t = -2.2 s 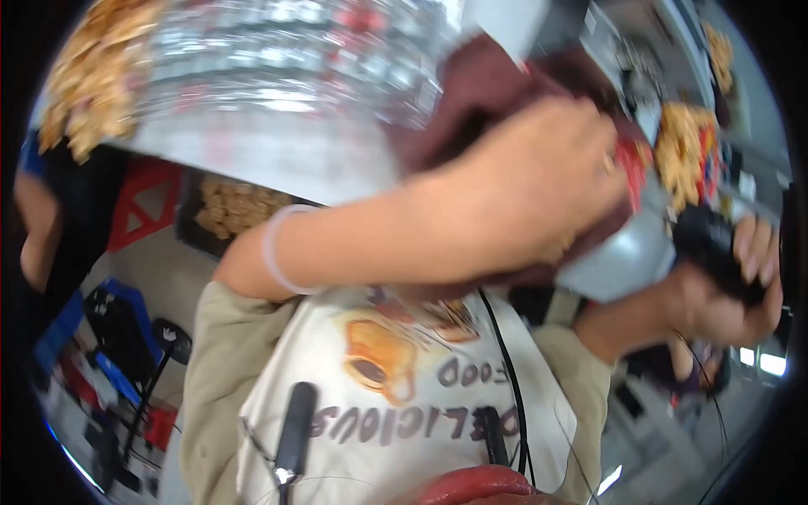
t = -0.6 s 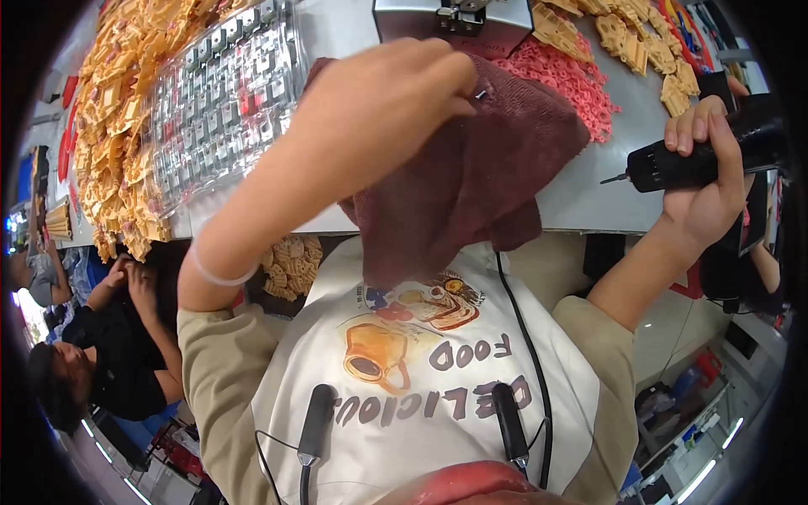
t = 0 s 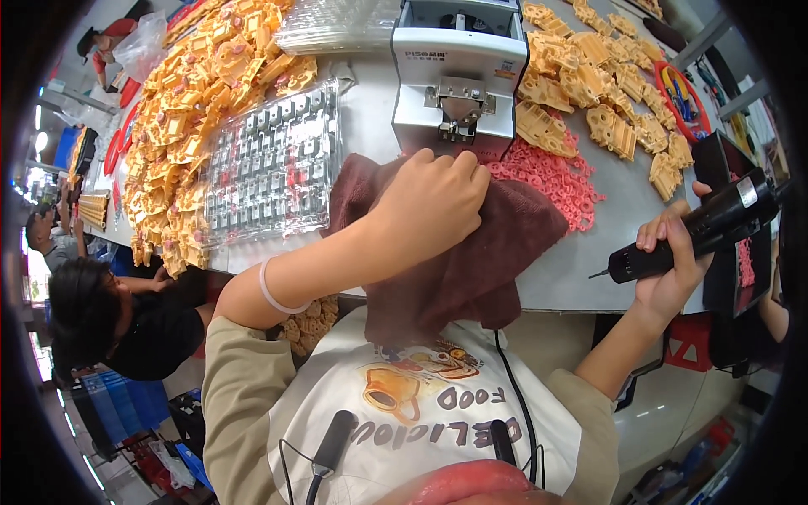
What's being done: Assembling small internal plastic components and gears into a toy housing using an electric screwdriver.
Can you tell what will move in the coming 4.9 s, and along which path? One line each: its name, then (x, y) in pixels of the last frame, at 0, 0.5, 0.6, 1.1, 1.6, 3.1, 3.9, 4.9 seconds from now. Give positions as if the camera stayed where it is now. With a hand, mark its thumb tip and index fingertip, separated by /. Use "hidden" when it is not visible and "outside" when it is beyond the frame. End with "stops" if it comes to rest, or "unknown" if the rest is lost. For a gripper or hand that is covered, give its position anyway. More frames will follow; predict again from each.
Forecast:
black electric screwdriver: (696, 230) (695, 228) (702, 238) (696, 228) (661, 168) (637, 193) stops
yellow plastic toy housing: hidden hidden hidden hidden hidden (618, 92) (471, 215) (432, 223)
left hand: (462, 205)/(462, 196) (464, 196)/(463, 189) (471, 148)/(469, 136) (333, 51)/(328, 39) (250, 126)/(247, 103) (263, 128)/(262, 109) (262, 135)/(258, 114) (269, 140)/(252, 135)
right hand: (674, 217)/(694, 179) (673, 213)/(692, 179) (677, 217)/(695, 183) (671, 208)/(693, 179) (649, 183)/(677, 169) (646, 95)/(656, 61) (496, 233)/(500, 188) (463, 235)/(484, 219)

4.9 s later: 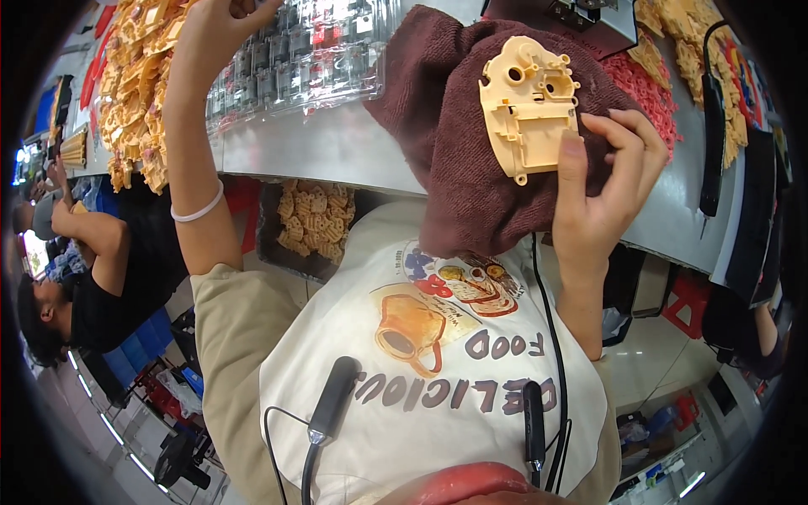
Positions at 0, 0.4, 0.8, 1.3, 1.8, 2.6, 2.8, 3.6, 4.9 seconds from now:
yellow plastic toy housing: (529, 109) (527, 108) (527, 108) (542, 120) (540, 119) (531, 117) (525, 109) (544, 112) (554, 121)
small gray motor: hidden hidden (472, 16) (561, 85) (564, 84) (555, 82) (551, 79) (574, 83) (575, 89)
small pink plastic bracket: hidden hidden hidden hidden hidden hidden (679, 81) (630, 197) (576, 82)
left hand: (276, 3)/(252, 2) outside (508, 34)/outside (569, 85)/(601, 94) (572, 78)/(598, 71) (548, 169)/(593, 69) (555, 159)/(608, 77) (575, 116)/(571, 58) (559, 122)/(579, 45)
right hand: (560, 133)/(588, 120) (617, 147)/(634, 133) (645, 154)/(655, 144) (655, 158)/(662, 151) (666, 152)/(674, 146) (661, 90)/(665, 79) (684, 96)/(685, 88) (628, 187)/(638, 178) (574, 100)/(594, 77)

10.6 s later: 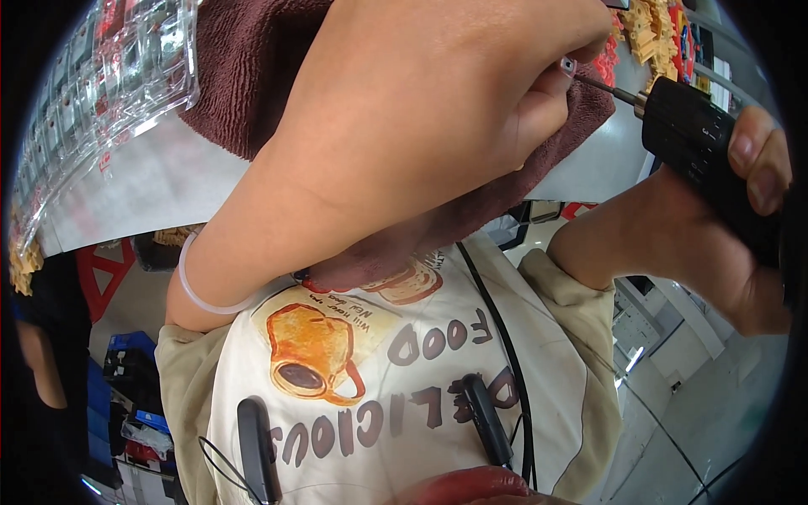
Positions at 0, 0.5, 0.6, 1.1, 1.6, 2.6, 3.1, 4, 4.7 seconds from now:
black electric screwdriver: hidden hidden hidden hidden hidden (747, 146) (740, 144) hidden (759, 209)
yellow plastic toy housing: hidden (535, 102) (539, 104) hidden hidden hidden hidden (558, 16) hidden
left hand: (538, 83)/(567, 53) (545, 89)/(579, 69) (561, 90)/(595, 73) (544, 79)/(572, 57) (546, 103)/(575, 63) (542, 107)/(565, 63) (537, 106)/(551, 60) (525, 132)/(563, 72) unknown

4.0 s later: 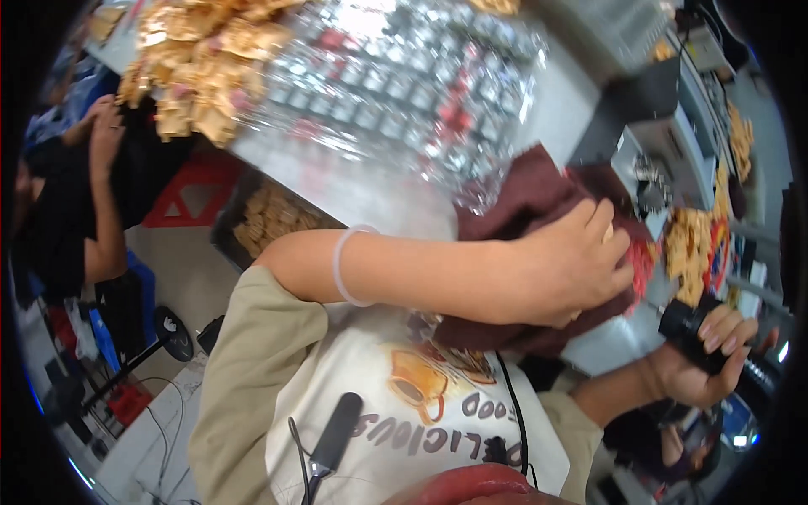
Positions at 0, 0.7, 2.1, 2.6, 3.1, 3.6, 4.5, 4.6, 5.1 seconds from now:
black electric screwdriver: (720, 353) (718, 346) (656, 298) stops
yellow plastic toy housing: (606, 236) outside hidden hidden hidden hidden hidden hidden hidden
yellow plastic toy housing: hidden hidden (694, 207) (708, 215) (651, 295) (565, 272) (579, 245) (581, 241) (580, 235)
small gray motor: hidden hidden outside (400, 31) (471, 99) (546, 200) hidden hidden hidden
left hand: (574, 290)/(600, 263) outside outside (265, 49)/(264, 22) (260, 93)/(260, 51) (512, 192)/(548, 167) (562, 284)/(597, 283) (564, 285)/(595, 284) (579, 293)/(579, 284)
right hand: (736, 362)/(744, 338) (718, 328)/(728, 314) (690, 216)/(698, 202) (702, 222)/(714, 211) (679, 305)/(695, 262) (593, 263)/(601, 226) (651, 289)/(658, 271) (651, 278)/(657, 262) (637, 259)/(644, 245)

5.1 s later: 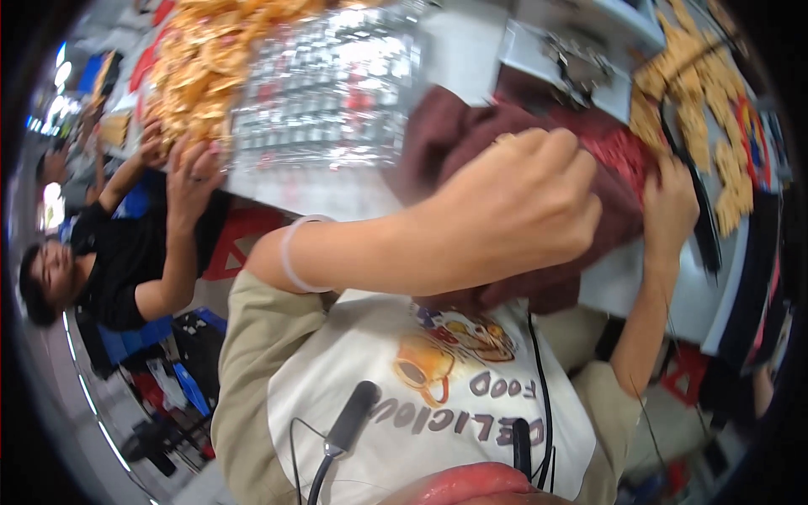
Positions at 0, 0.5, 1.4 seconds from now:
yellow plastic toy housing: (515, 149) (522, 148) (559, 202)
left hand: (548, 216)/(540, 204) (529, 220)/(541, 194) (550, 267)/(591, 199)
right hand: (656, 168)/(658, 149) (664, 162)/(662, 138) (689, 182)/(694, 165)

